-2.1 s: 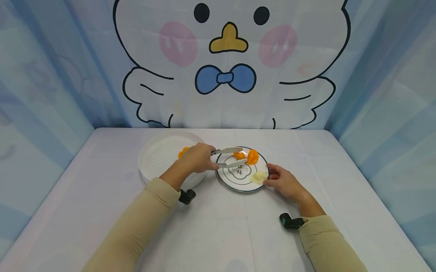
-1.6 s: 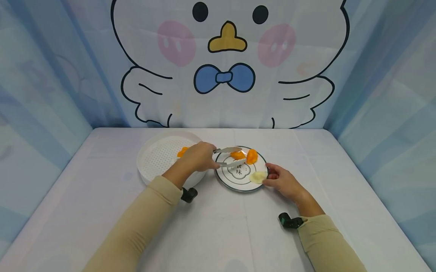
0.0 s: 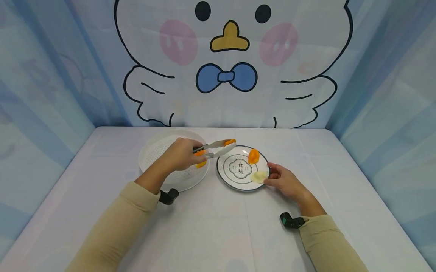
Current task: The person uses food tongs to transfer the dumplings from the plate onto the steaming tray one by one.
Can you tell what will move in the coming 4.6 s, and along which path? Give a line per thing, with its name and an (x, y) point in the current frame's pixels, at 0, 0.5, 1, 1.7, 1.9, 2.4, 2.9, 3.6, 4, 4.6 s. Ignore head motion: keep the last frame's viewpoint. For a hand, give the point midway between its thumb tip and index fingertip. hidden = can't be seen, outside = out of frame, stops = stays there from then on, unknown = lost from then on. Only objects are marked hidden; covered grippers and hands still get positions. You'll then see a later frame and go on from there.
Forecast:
metal food tongs with white tips: (206, 150) (190, 148) (171, 148) (159, 149) (159, 149) (159, 148) (162, 146) (182, 147) (198, 151) (220, 157)
orange dumpling: (230, 142) (214, 137) (194, 136) (179, 138) (178, 139) (178, 141) (181, 146) stops
left hand: (207, 154) (190, 150) (172, 149) (159, 151) (159, 152) (159, 150) (163, 147) (180, 150) (197, 153) (218, 158)

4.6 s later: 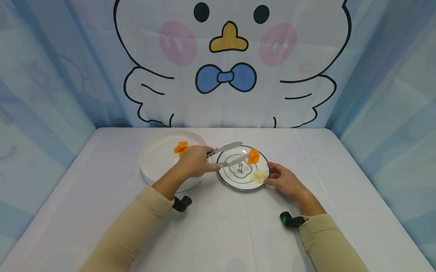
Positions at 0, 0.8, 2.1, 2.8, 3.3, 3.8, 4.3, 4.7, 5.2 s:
metal food tongs with white tips: (220, 157) (232, 161) (234, 162) (234, 163) (230, 160) (214, 155) (184, 150) (166, 151) (152, 150)
orange dumpling: (253, 156) (253, 156) (253, 156) (253, 158) (251, 155) (238, 146) (209, 138) (192, 138) (175, 137)
left hand: (218, 158) (229, 162) (231, 165) (231, 165) (228, 162) (212, 157) (184, 152) (167, 153) (152, 154)

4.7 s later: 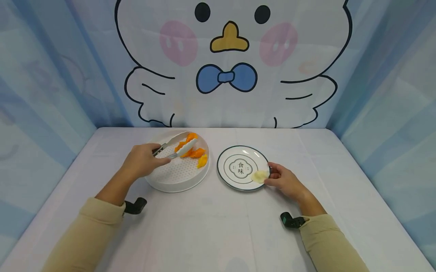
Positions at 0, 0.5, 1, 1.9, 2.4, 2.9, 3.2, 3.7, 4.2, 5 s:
metal food tongs with white tips: (167, 150) (153, 150) (151, 150) (162, 150) (178, 154) (199, 165) (211, 168) (223, 175) (231, 176) (234, 177)
orange dumpling: (192, 138) (175, 137) (173, 136) (177, 138) stops
left hand: (168, 152) (152, 153) (150, 154) (162, 153) (177, 156) (200, 167) (210, 170) (221, 175) (229, 177) (231, 178)

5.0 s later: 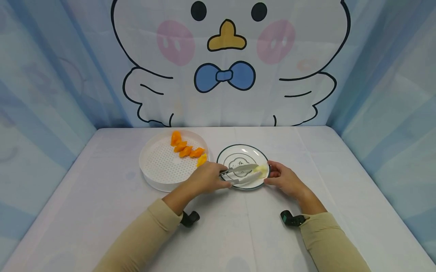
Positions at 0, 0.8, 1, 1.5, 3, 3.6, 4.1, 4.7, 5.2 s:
metal food tongs with white tips: (234, 176) (210, 165) (200, 163) (176, 163) (159, 173) (157, 170) (137, 165) (117, 170) (113, 177)
pale cream dumpling: (260, 172) (242, 154) (231, 149) (209, 146) (191, 162) stops
left hand: (231, 177) (210, 167) (200, 164) (176, 164) (159, 176) (157, 173) (139, 169) (119, 173) (115, 180)

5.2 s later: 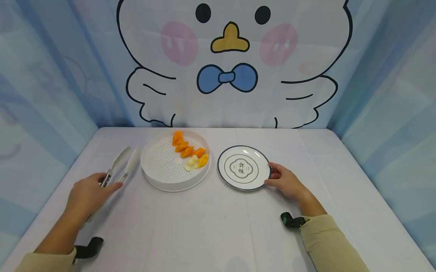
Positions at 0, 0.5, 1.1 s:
metal food tongs with white tips: (115, 175) (116, 182) (118, 184)

